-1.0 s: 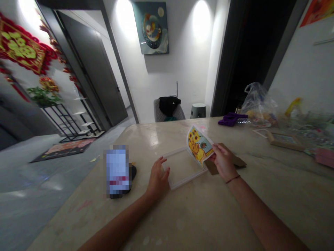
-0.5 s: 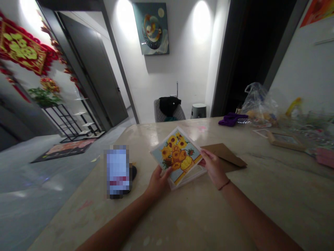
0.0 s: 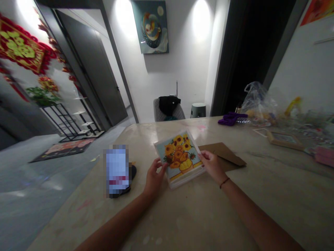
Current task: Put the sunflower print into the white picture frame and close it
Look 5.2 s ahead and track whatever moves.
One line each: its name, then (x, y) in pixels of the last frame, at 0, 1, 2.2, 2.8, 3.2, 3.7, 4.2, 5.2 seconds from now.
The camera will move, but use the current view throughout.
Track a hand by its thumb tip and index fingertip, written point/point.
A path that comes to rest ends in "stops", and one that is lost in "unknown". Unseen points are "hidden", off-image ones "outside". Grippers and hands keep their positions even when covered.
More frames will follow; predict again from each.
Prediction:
sunflower print: (178, 155) (181, 163) (181, 162) (181, 162) (181, 162) (181, 162) hidden hidden
white picture frame: (184, 177) (181, 165) (182, 163) (182, 164) (182, 164) (182, 164) (184, 166) (186, 169)
brown backing board with stand: (222, 157) (222, 157) (222, 157) (216, 152) (211, 148) (185, 167) stops
left hand: (166, 164)/(164, 159) (171, 171)/(167, 161) (166, 170)/(165, 161) (166, 172)/(165, 162) (168, 173)/(166, 164) (169, 174)/(170, 162) (171, 176)/(172, 165) (176, 172)/(172, 163)
right hand: (198, 155)/(197, 156) (197, 164)/(192, 160) (204, 161)/(198, 156) (222, 152)/(221, 149) (218, 150)/(217, 146) (192, 164)/(191, 160) (191, 165)/(189, 162) (189, 168)/(187, 165)

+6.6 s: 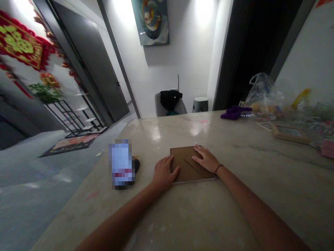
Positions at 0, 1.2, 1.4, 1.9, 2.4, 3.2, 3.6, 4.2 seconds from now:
white picture frame: (190, 165) (188, 161) (188, 162) (188, 163) (184, 149) (184, 147) (186, 147) (189, 145)
brown backing board with stand: (190, 164) (188, 161) (188, 161) (188, 162) (184, 148) (184, 145) (186, 145) (189, 143)
left hand: (179, 167)/(173, 156) (181, 176)/(174, 157) (181, 176)/(174, 157) (178, 184)/(175, 159) (174, 164)/(173, 157) (159, 156)/(155, 142) (171, 159)/(169, 159) (173, 167)/(180, 164)
right hand: (192, 157)/(194, 148) (196, 175)/(198, 153) (195, 176)/(198, 153) (197, 180)/(198, 155) (194, 160)/(196, 150) (214, 154)/(210, 136) (200, 150)/(203, 154) (190, 153)/(194, 152)

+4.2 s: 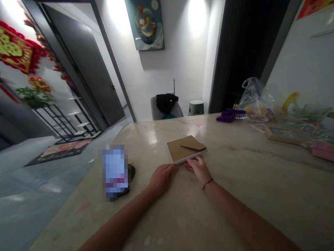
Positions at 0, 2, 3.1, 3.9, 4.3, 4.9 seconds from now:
sunflower print: hidden (182, 151) (177, 147) (183, 150) hidden hidden
white picture frame: (186, 150) (182, 152) (177, 147) (183, 151) (177, 150) (185, 151)
left hand: (170, 173)/(178, 170) (159, 156)/(162, 173) (172, 169)/(175, 161) (173, 171)/(175, 167) (178, 176)/(179, 174) (162, 158)/(166, 160)
right hand: (187, 158)/(191, 157) (206, 146)/(206, 163) (191, 158)/(194, 157) (199, 151)/(193, 152) (191, 157)/(188, 153) (200, 152)/(199, 149)

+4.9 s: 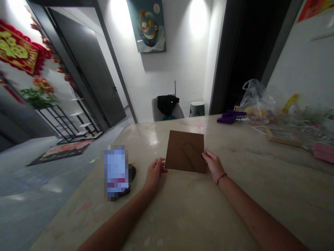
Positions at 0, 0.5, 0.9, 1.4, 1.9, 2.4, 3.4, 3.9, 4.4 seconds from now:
white picture frame: (185, 152) (188, 159) (186, 157) (186, 158) (186, 159) (186, 162) (203, 156) (207, 154) (206, 153)
brown backing board with stand: (185, 151) (188, 158) (186, 155) (185, 156) (185, 157) (185, 158) (184, 159) (180, 159) (180, 159)
left hand: (163, 158)/(167, 161) (173, 166)/(173, 165) (174, 166)/(173, 167) (172, 163)/(174, 169) (172, 164)/(172, 168) (176, 172)/(174, 160) (169, 162)/(170, 163) (165, 161)/(166, 163) (165, 161)/(166, 164)
right hand: (201, 153)/(199, 150) (204, 151)/(202, 147) (190, 159)/(199, 145) (191, 159)/(194, 148) (191, 159)/(194, 148) (190, 160)/(194, 152) (201, 155)/(200, 153) (206, 153)/(205, 151) (213, 151)/(212, 149)

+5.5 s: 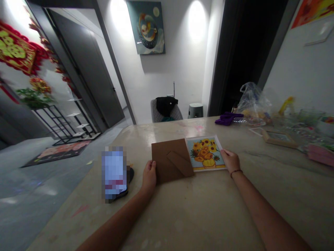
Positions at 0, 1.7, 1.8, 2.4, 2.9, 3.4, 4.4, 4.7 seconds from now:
sunflower print: (205, 153) (197, 160) (197, 160) (197, 160) (187, 162) (177, 164) stops
white picture frame: (205, 154) (198, 160) (198, 160) (198, 160) (194, 162) (178, 165) stops
brown backing board with stand: (171, 160) (228, 153) (227, 153) (205, 156) (191, 162) (217, 153) (214, 156) (214, 156)
left hand: (157, 161)/(158, 164) (163, 163)/(165, 168) (163, 163)/(166, 169) (177, 177)/(179, 170) (178, 177)/(179, 171) (173, 174)/(163, 170) (176, 180)/(166, 162) (177, 180)/(164, 162)
right hand: (221, 151)/(218, 150) (247, 150)/(249, 151) (247, 151)/(248, 151) (223, 153)/(221, 153) (209, 155)/(206, 155) (237, 152)/(234, 150) (190, 165)/(191, 165) (187, 166)/(190, 165)

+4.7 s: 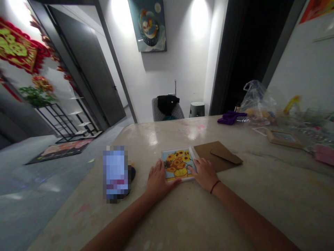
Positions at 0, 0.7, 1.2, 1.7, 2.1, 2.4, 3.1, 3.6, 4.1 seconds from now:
sunflower print: (178, 165) (179, 163) (179, 163) (179, 163) (178, 163) (179, 163) (176, 151) stops
left hand: (179, 180)/(165, 161) (179, 179)/(164, 161) (179, 178)/(164, 161) (178, 178)/(164, 161) (178, 178)/(164, 161) (179, 179)/(165, 162) (166, 163)/(167, 166) stops
right hand: (190, 166)/(192, 165) (187, 179)/(191, 159) (188, 170)/(193, 152) (189, 176)/(190, 157) (195, 159)/(195, 153) (193, 161)/(192, 157) (194, 159)/(194, 157) (193, 160)/(193, 160) (195, 157)/(196, 153)

